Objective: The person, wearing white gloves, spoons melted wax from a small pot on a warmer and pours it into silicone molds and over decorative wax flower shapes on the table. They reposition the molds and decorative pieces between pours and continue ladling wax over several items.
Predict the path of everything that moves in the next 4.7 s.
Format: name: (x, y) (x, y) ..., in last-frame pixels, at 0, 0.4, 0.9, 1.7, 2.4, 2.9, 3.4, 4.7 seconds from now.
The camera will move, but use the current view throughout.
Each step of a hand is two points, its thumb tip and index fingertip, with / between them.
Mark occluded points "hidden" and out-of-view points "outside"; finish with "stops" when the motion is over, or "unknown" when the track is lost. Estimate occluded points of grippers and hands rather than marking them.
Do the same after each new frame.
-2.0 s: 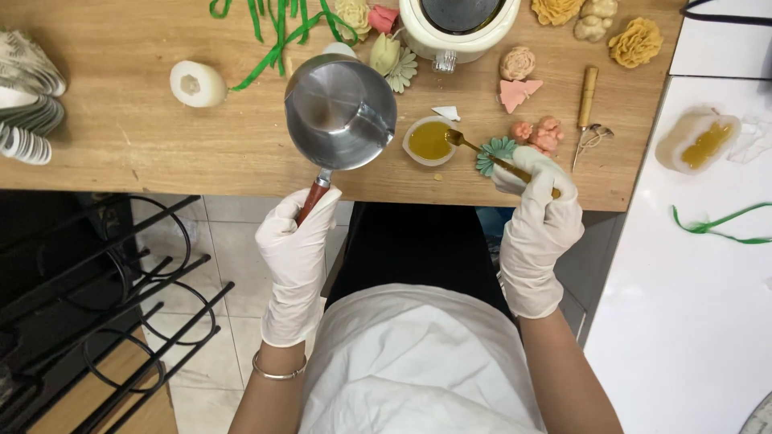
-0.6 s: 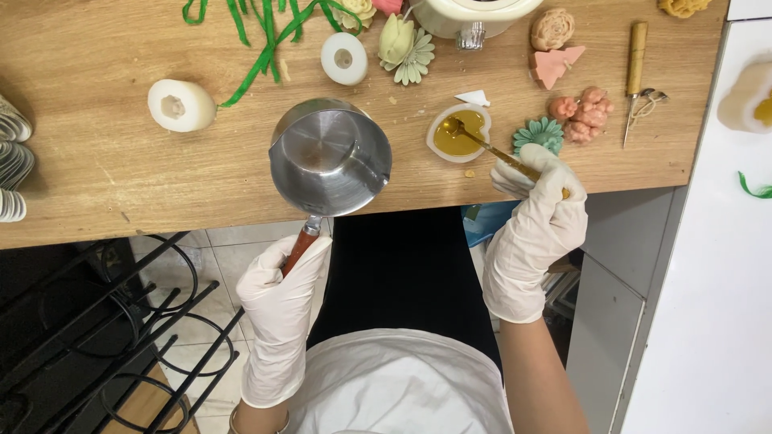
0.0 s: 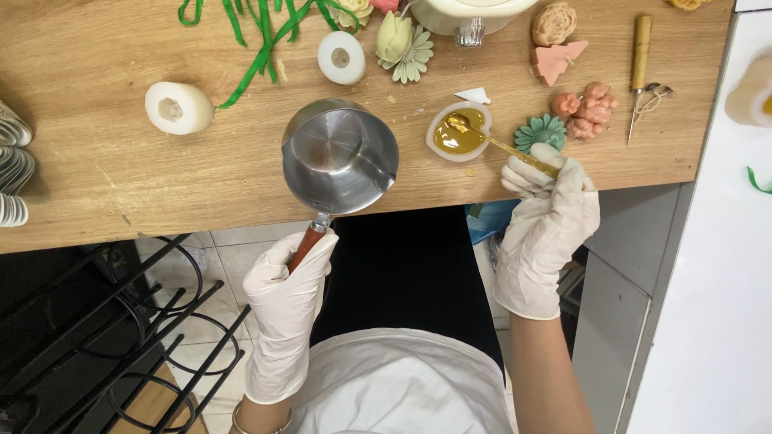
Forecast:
small steel pot with wooden handle: (339, 160) (355, 154) (355, 153) (404, 150) (347, 147) (355, 149) (386, 159) (362, 157)
long gold spoon: (509, 149) (524, 155) (521, 155) (477, 192) (526, 155) (518, 152) (419, 215) (526, 155)
left hand: (332, 243)/(324, 237) (345, 233)/(338, 226) (345, 232)/(337, 227) (384, 229)/(375, 223) (340, 229)/(330, 220) (346, 229)/(336, 223) (372, 238)/(361, 229) (349, 237)/(340, 231)
right hand: (583, 166)/(546, 152) (611, 174)/(566, 159) (609, 177)/(569, 164) (503, 242)/(506, 225) (592, 158)/(561, 153) (604, 156)/(569, 151) (437, 272)/(447, 278) (612, 164)/(568, 160)

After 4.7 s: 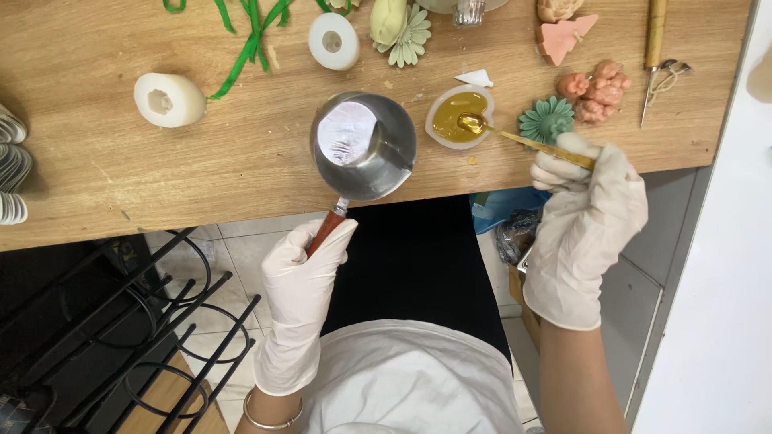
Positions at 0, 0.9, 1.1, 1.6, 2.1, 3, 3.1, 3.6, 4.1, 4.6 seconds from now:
small steel pot with wooden handle: (362, 148) outside outside outside (291, 75) (327, 150) (328, 150) (386, 177) (407, 203) (407, 186)
long gold spoon: (531, 143) outside outside hidden (337, 58) (356, 142) (358, 141) (415, 173) (434, 200) (436, 183)
silicone mold with yellow wax: (460, 117) (460, 117) (460, 117) (460, 117) (460, 117) (435, 113) (435, 112) (435, 114) (432, 123) (435, 133)
left hand: (350, 230)/(340, 224) (421, 42)/(433, 70) (403, 9)/(435, 50) outside/(390, 44) (275, 187)/(300, 185) (317, 231)/(331, 226) (319, 229)/(331, 226) (364, 240)/(369, 233) (380, 259)/(385, 252) (381, 244)/(386, 237)
right hand: (622, 151)/(575, 147) (769, 10)/outside outside unknown

